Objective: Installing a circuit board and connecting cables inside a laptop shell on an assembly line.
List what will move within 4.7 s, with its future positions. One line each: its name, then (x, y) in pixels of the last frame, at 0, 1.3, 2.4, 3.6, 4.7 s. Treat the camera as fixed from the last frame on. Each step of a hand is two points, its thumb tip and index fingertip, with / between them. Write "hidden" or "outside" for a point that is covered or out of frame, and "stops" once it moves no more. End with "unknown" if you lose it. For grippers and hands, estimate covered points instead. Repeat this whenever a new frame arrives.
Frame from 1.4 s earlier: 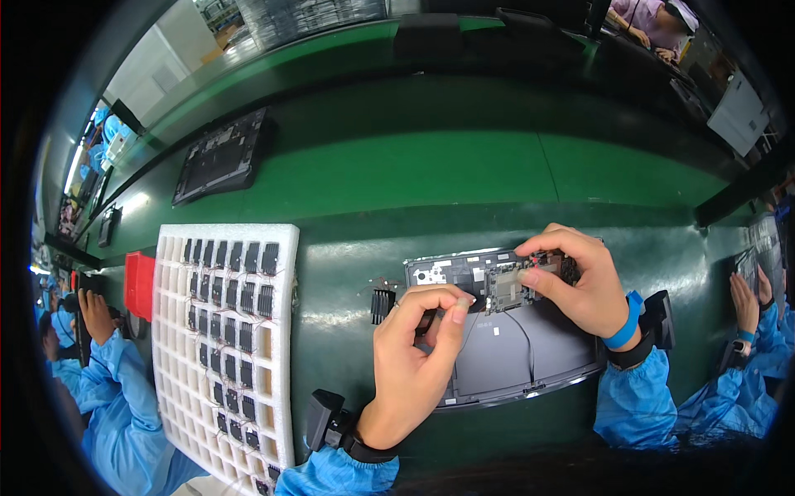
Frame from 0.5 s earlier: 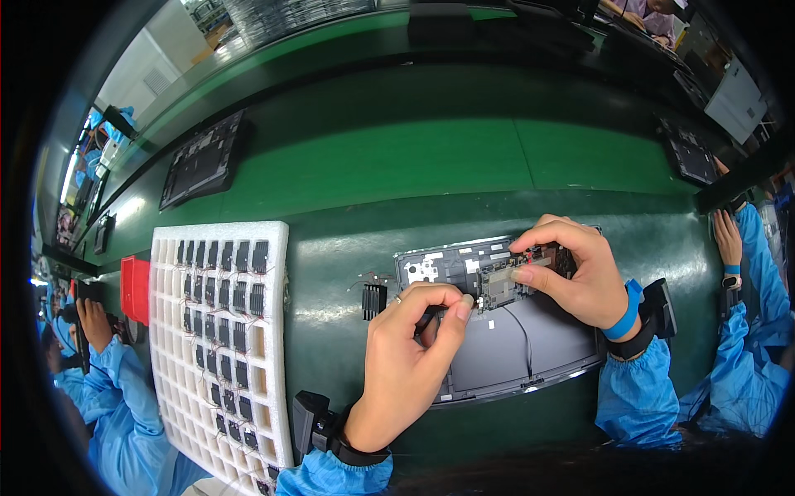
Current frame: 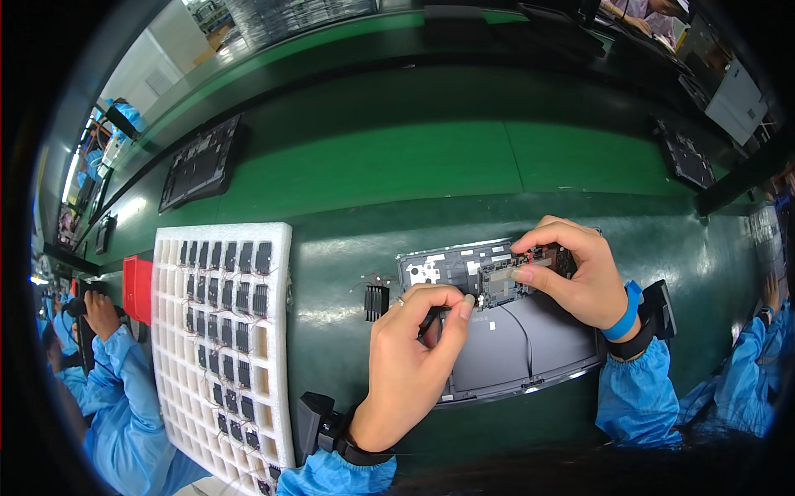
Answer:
grey laptop shell: (501, 325) (501, 325) (501, 325) (501, 325) (514, 312)
circuit board: (514, 279) (513, 280) (543, 272) (512, 267) (524, 274)
small black speaker with wires: (430, 322) (425, 333) hidden hidden (411, 274)
left hand: (466, 308)/(458, 300) (463, 304)/(468, 293) (497, 298)/(486, 293) (474, 283)/(466, 262) (493, 333)/(515, 284)
right hand: (518, 276)/(516, 250) (518, 277)/(520, 259) (554, 288)/(595, 214) (548, 273)/(556, 237) (564, 318)/(578, 273)

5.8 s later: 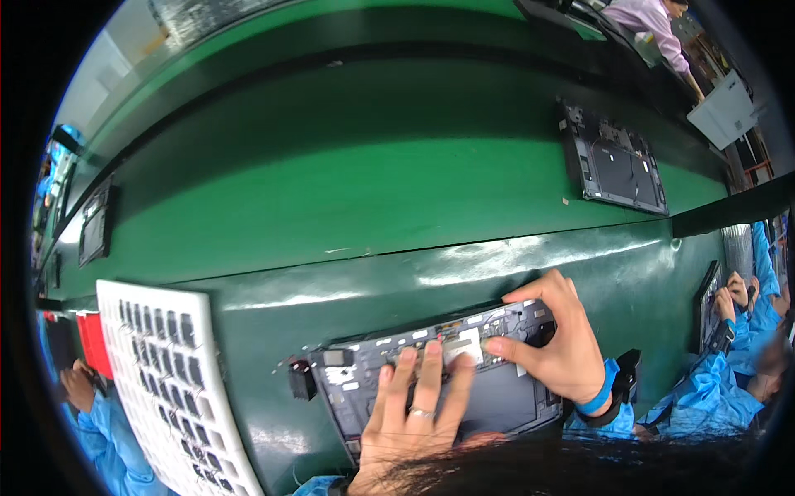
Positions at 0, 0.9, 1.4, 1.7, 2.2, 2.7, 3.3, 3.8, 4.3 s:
grey laptop shell: (445, 387) (418, 235) (313, 144) stops
grey laptop shell: (615, 161) (599, 156) (636, 208) (465, 403) (410, 471) stops
circuit board: (462, 347) (409, 188) (299, 109) stops
circuit board: (617, 135) (602, 134) (643, 173) (472, 345) (421, 407) stops
small black speaker with wires: (337, 357) (247, 251) (54, 322) stops
small black speaker with wires: (307, 382) hidden hidden (283, 373) hidden hidden (347, 466) outside (353, 485)
left hand: (497, 428)/(462, 362) (442, 302)/(434, 233) (310, 289)/(265, 231) (308, 353)/(272, 336) (278, 352)/(274, 345) (357, 373)/(347, 322) (360, 443)/(370, 419) (331, 464)/(339, 446) (371, 468)/(362, 459)
right hand: (489, 345)/(512, 302) (619, 181)/(640, 184) (662, 221)/(656, 209) (558, 341)/(567, 301) (592, 295)/(612, 248) (450, 267)/(442, 228) (396, 437)/(386, 425) (405, 479)/(388, 472) (388, 479)/(385, 466)

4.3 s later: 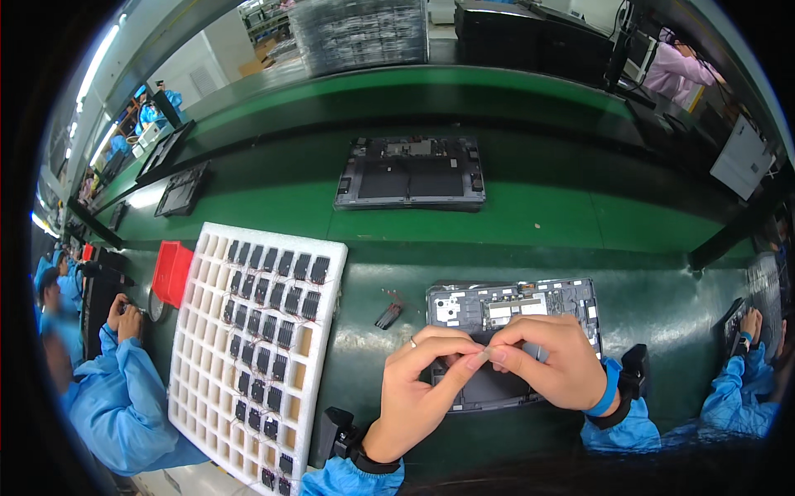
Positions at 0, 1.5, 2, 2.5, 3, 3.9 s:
small black speaker with wires: (479, 340) (443, 343) (454, 355) stops
left hand: (478, 358)/(475, 344) (472, 320)/(466, 319) (483, 332)/(479, 333) stops
right hand: (494, 357)/(492, 348) (516, 319)/(521, 304) (525, 317)/(525, 298) stops

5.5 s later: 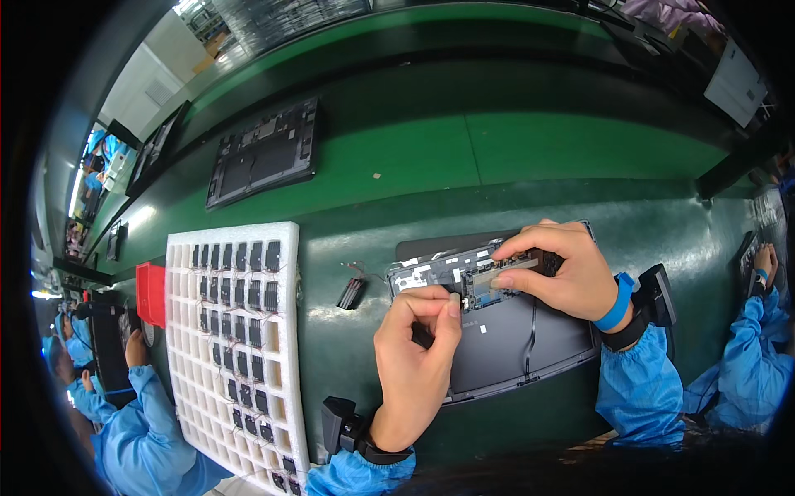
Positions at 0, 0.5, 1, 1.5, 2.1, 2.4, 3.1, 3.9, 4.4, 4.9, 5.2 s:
circuit board: (499, 280) (497, 281) (498, 280) (500, 277) (500, 279) (499, 281) (506, 271) (528, 277) (499, 261) (495, 269) (495, 272)
left hand: (456, 307)/(446, 310) (456, 306)/(445, 311) (455, 305)/(445, 310) (454, 305)/(452, 288) (458, 307)/(458, 299) (458, 306)/(456, 303) (475, 295)/(463, 290) (485, 302)/(480, 290) (458, 281)/(451, 261) (457, 290)/(460, 261) (454, 294)/(459, 264)
right hand: (499, 283)/(498, 259) (496, 286)/(496, 259) (494, 284)/(496, 259) (498, 280)/(498, 256) (501, 284)/(499, 261) (499, 284)/(498, 263) (518, 311)/(540, 261) (554, 277)/(583, 223) (551, 258)/(541, 220) (547, 257)/(538, 226) (546, 262)/(536, 231)

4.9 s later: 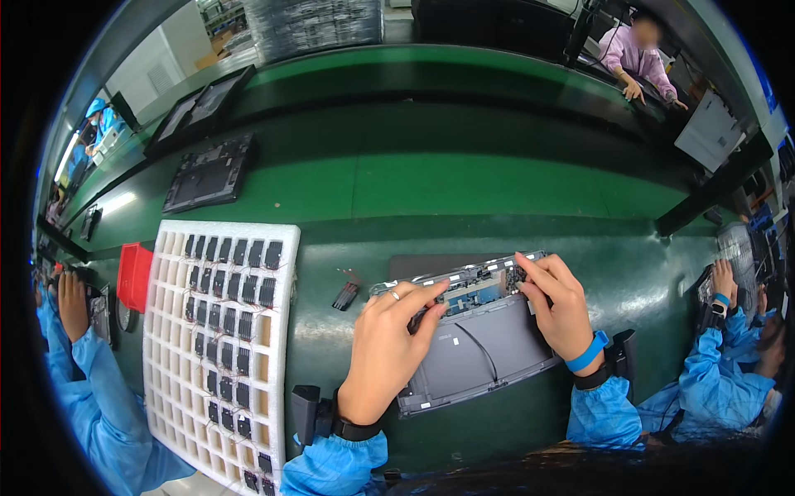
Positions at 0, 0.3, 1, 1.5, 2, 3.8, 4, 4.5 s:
grey laptop shell: (467, 335) (467, 335) (467, 335) (467, 335) (467, 335) (463, 314) (464, 312) (464, 305)
circuit board: (476, 291) (479, 289) (484, 284) (475, 287) (470, 286) (471, 288) (475, 288) (474, 272)
left hand: (439, 308)/(444, 281) (435, 311)/(443, 284) (448, 315)/(447, 291) (441, 320)/(440, 296) (451, 318)/(435, 296) (461, 363)/(461, 325) (472, 365)/(466, 328) (497, 362)/(476, 325)
right hand: (526, 285)/(519, 254) (524, 289)/(517, 260) (526, 295)/(519, 259) (520, 302)/(514, 267) (514, 303)/(510, 268) (512, 311)/(514, 268) (513, 304)/(517, 269) (503, 306)/(521, 258)

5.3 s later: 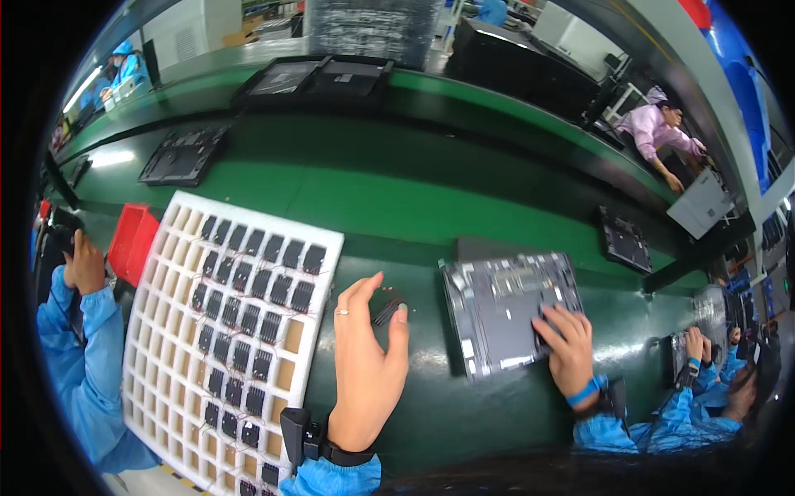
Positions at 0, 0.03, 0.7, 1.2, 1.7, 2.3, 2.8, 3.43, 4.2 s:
grey laptop shell: (512, 312) (512, 297) (486, 183) stops
grey laptop shell: (625, 238) (625, 238) (616, 237) (592, 237) (611, 254) (500, 354) stops
circuit board: (515, 280) (516, 266) (490, 161) stops
small black speaker with wires: (456, 278) (457, 260) (433, 147) stops
small black speaker with wires: (386, 312) (386, 312) (386, 312) hidden hidden (383, 319) (428, 333) (491, 350) (504, 363)
left hand: (399, 314)/(379, 278) (400, 314)/(381, 279) (400, 324)/(385, 284) (390, 324)/(385, 299) (384, 299)/(380, 284) (370, 302)/(369, 289) (358, 308)/(360, 295) (477, 360)/(476, 363) (497, 375)/(501, 374)
right hand: (556, 341)/(535, 323) (554, 327)/(533, 307) (603, 223)/(615, 214) (602, 249)/(620, 255) (647, 280)/(640, 276) (557, 365)/(574, 339) (532, 319)/(535, 300) (511, 373)/(510, 353) (507, 376)/(512, 366)

